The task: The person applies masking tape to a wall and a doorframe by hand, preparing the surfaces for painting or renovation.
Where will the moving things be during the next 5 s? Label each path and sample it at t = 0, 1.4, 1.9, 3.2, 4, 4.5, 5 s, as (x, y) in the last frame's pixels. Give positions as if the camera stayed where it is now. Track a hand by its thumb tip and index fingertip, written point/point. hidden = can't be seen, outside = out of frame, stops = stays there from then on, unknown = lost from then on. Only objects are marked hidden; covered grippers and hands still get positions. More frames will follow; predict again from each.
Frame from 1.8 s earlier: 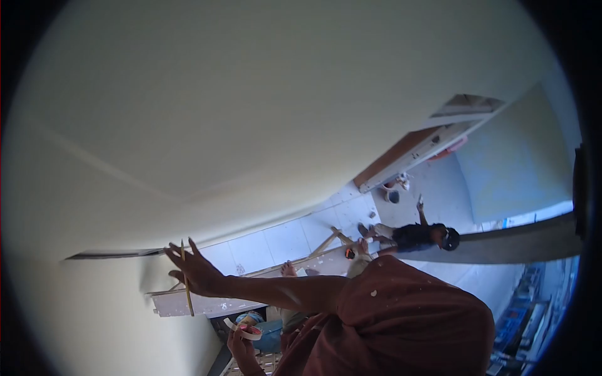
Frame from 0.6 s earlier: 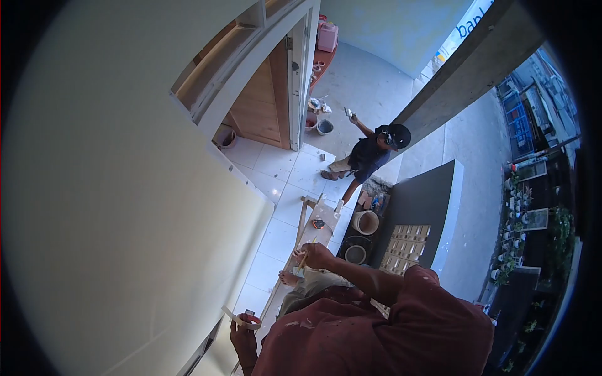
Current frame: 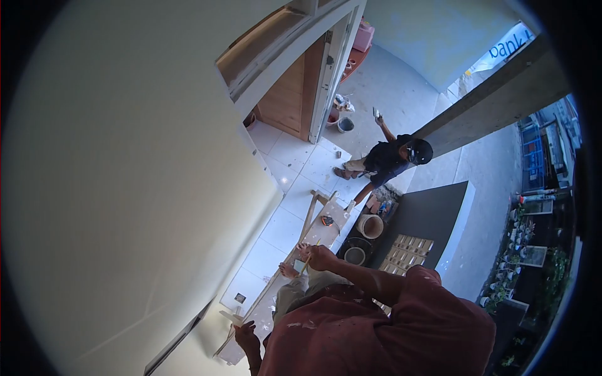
roll of masking tape: (236, 321) (231, 347) (223, 326) (220, 329) (218, 322) (219, 330) (220, 331)
yellow pencil: (305, 265) hidden hidden (312, 313) (320, 310) stops
left hand: (249, 328)/(251, 322) (241, 346)/(243, 345) (234, 329)/(236, 327) (230, 336)/(232, 331) (230, 326)/(232, 322) (230, 333)/(232, 333) (229, 335)/(231, 333)
right hand: (305, 258)/(307, 255) (290, 327)/(290, 317) unknown

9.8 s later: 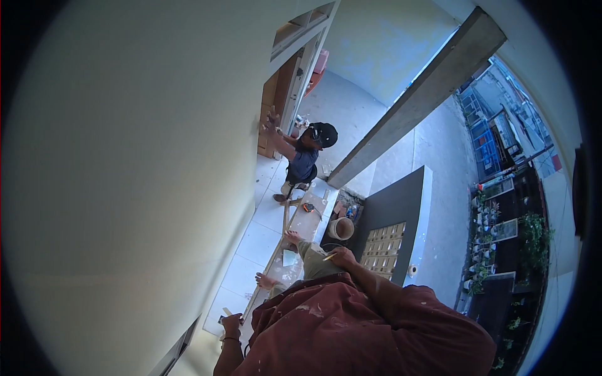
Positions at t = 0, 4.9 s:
yellow pencil: (330, 257) (278, 150)
right hand: (330, 257)/(329, 255) (273, 146)/(269, 151)

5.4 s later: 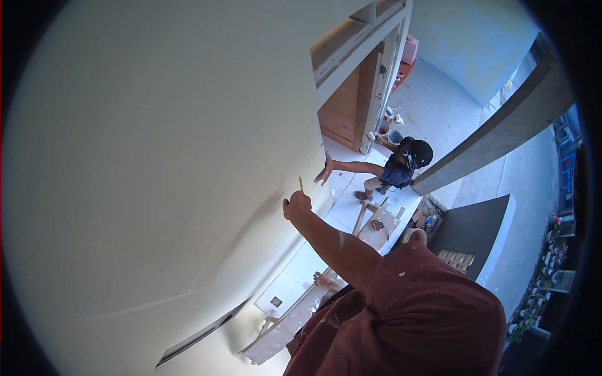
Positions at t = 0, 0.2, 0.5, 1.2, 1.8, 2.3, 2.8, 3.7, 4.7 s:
roll of masking tape: hidden hidden (291, 343) hidden hidden (284, 305) (282, 301) (286, 312) (277, 309)
yellow pencil: (302, 187) (300, 191) (297, 197) hidden hidden (517, 218) (428, 234) (406, 302) (409, 249)
right hand: (295, 193)/(295, 197) (291, 194)/(288, 197) (286, 199)/(283, 199) (369, 271)/(369, 269) (376, 264)/(375, 262) (513, 221)/(487, 182) (400, 225)/(387, 189) (398, 301)/(402, 300) (407, 243)/(410, 246)

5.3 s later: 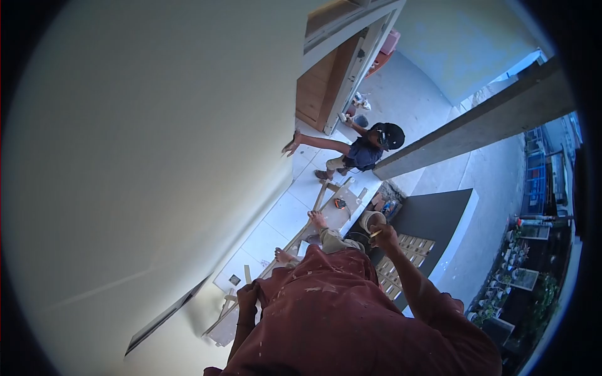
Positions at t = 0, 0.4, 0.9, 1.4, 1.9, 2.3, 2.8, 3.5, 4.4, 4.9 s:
roll of masking tape: (248, 279) (234, 286) (232, 287) (238, 278) (243, 285) (246, 277) (249, 270) (250, 272) (250, 275) (250, 282)
yellow pencil: (376, 234) (354, 243) (338, 254) (341, 254) (351, 254) (357, 255) (356, 253) (355, 254) hidden hidden
left hand: (258, 283)/(257, 286) (247, 298)/(245, 295) (234, 292)/(215, 281) (240, 285)/(224, 274) (244, 287)/(232, 277) (247, 281)/(237, 271) (249, 273)/(240, 263) (251, 276)/(242, 266) (253, 280)/(239, 272) (252, 288)/(241, 282)
right hand: (372, 227)/(371, 233) (353, 239)/(350, 241) (335, 253)/(336, 252) (336, 259)/(340, 254) (349, 254)/(351, 254) (354, 258)/(358, 258) stops

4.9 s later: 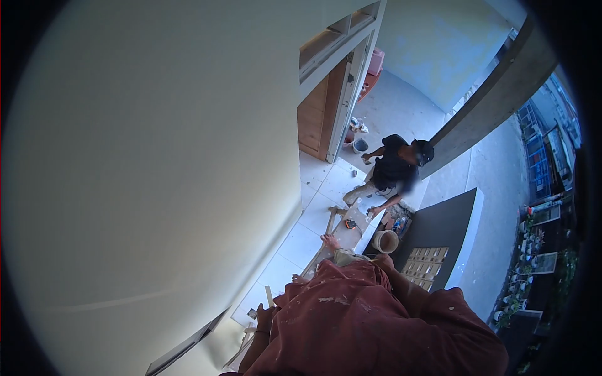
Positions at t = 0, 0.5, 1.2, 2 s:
right hand: (366, 263)/(373, 262) (367, 262)/(373, 262) (371, 256)/(374, 257) (374, 242)/(374, 252)

